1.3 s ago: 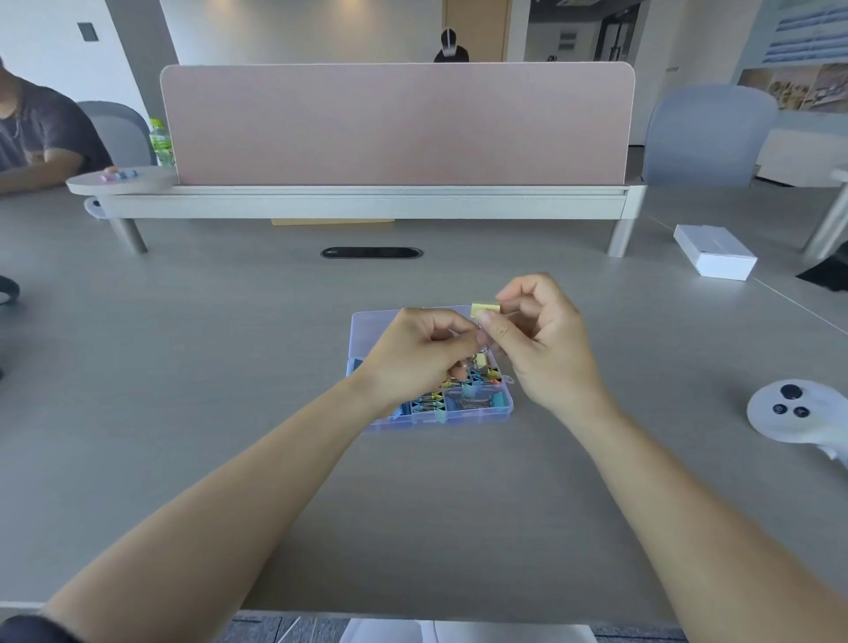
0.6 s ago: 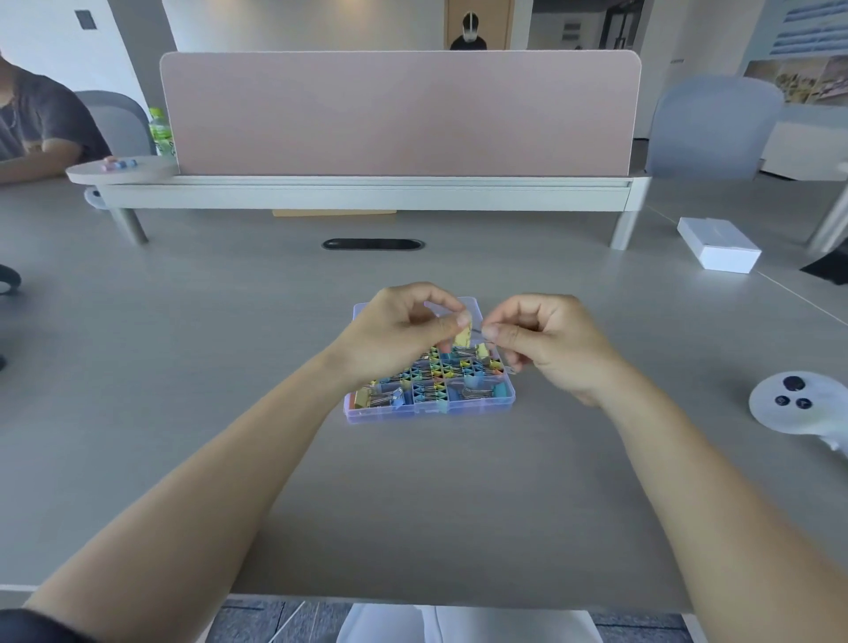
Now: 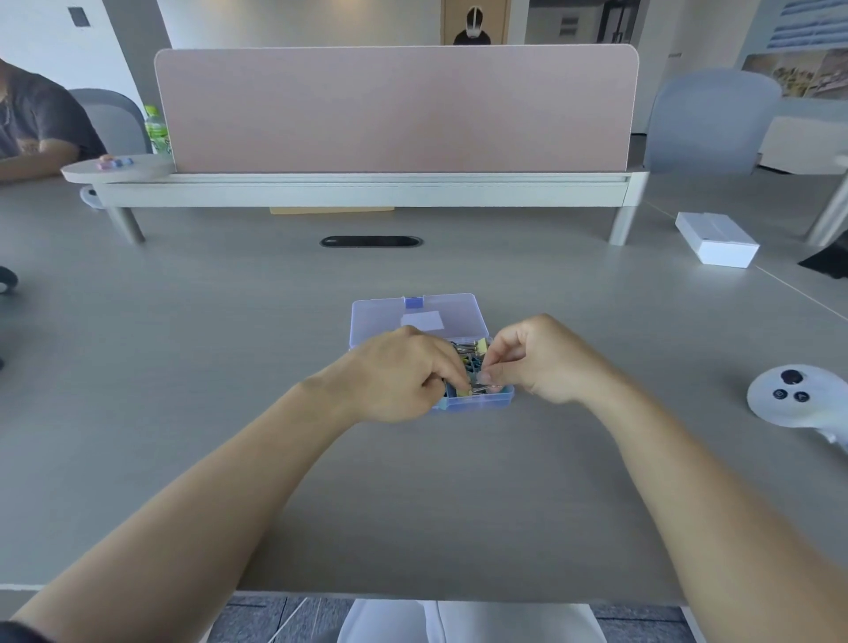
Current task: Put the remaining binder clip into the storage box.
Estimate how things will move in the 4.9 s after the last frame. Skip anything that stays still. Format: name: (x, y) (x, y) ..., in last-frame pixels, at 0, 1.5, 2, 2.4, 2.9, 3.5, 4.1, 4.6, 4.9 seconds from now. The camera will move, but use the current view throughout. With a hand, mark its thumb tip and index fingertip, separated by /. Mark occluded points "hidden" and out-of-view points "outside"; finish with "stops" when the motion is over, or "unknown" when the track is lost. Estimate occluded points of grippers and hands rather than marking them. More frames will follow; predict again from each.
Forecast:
pink binder clip: hidden hidden hidden hidden (463, 340) (497, 315) (496, 343) (493, 378) (495, 384)
left hand: (426, 375)/(468, 392) (433, 383)/(475, 396) (453, 365)/(481, 375) (458, 287)/(474, 323) (448, 341)/(464, 308) (476, 349)/(474, 326) (471, 352)/(477, 350) (470, 378)/(482, 385) (475, 388)/(476, 390)
right hand: (478, 377)/(487, 376) (478, 367)/(486, 366) (480, 357)/(486, 358) (451, 364)/(459, 346) (455, 352)/(453, 313) (475, 332)/(486, 312) (484, 367)/(489, 345) (486, 392)/(489, 380) (490, 386)/(491, 386)

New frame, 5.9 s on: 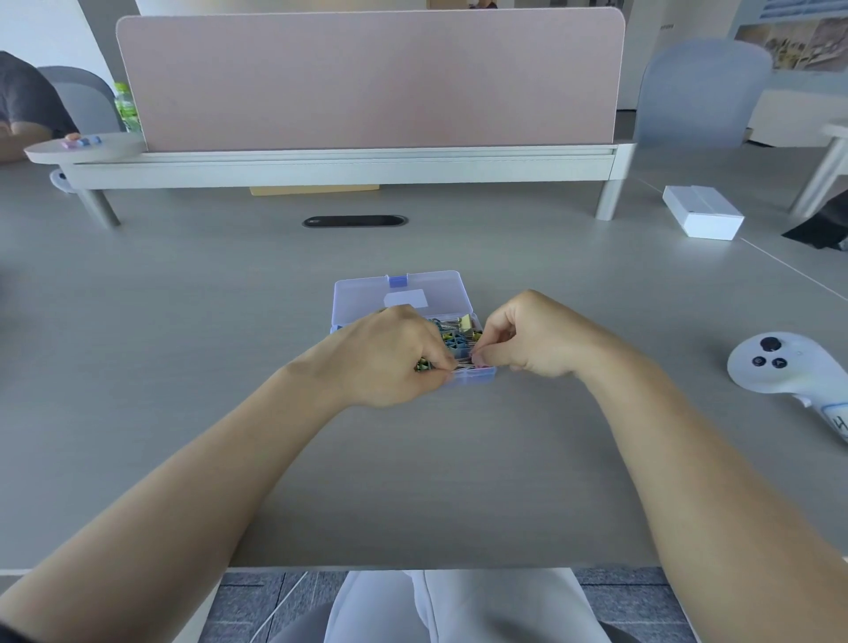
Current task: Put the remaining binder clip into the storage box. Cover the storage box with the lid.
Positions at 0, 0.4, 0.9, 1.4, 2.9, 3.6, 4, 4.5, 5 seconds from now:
translucent purple storage box lid: (400, 294) (400, 294) (400, 294) (400, 294) (400, 294) (400, 294) (400, 294) (400, 294) (391, 277)
left hand: (449, 368)/(448, 384) (454, 373)/(452, 383) (409, 320)/(414, 325) (442, 349)/(443, 339) (381, 306)/(376, 287) (382, 311)/(376, 292) (382, 310)/(375, 292) (341, 284)/(333, 280) (318, 238)/(316, 236)
right hand: (472, 359)/(478, 363) (472, 358)/(479, 363) (474, 324)/(479, 336) (500, 322)/(462, 324) (493, 366)/(483, 351) (481, 363)/(478, 356) (475, 359)/(470, 348) (409, 254)/(442, 235) (402, 233)/(415, 241)

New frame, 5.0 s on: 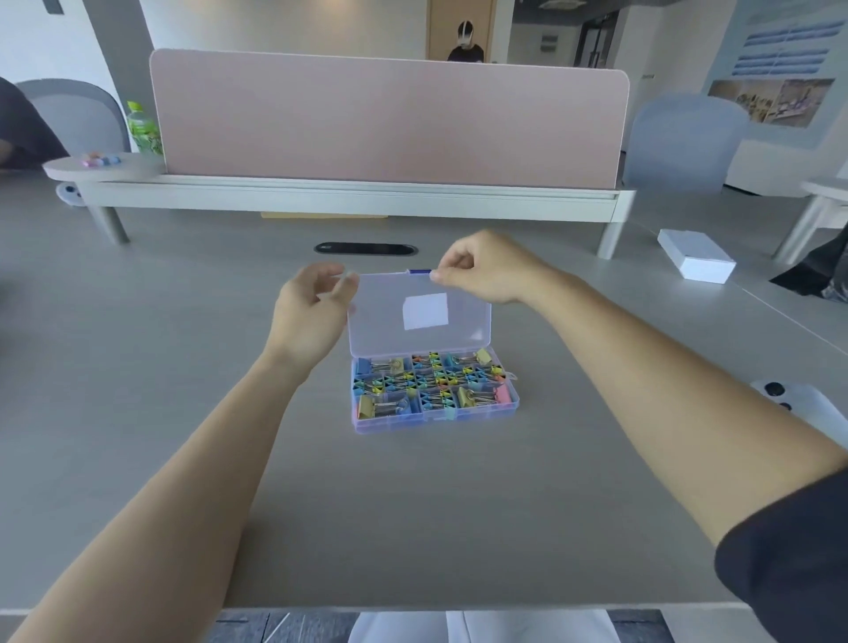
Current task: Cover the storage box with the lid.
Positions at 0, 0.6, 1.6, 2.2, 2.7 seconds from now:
translucent purple storage box lid: (421, 313) (429, 367) (444, 339) stops
left hand: (350, 271)/(344, 268) (427, 374)/(434, 344) (435, 353)/(436, 335) (450, 377)/(427, 337) (454, 377)/(417, 327)
right hand: (429, 269)/(438, 276) (439, 370)/(445, 370) (462, 378)/(463, 379) (467, 379)/(472, 336) (465, 372)/(470, 335)

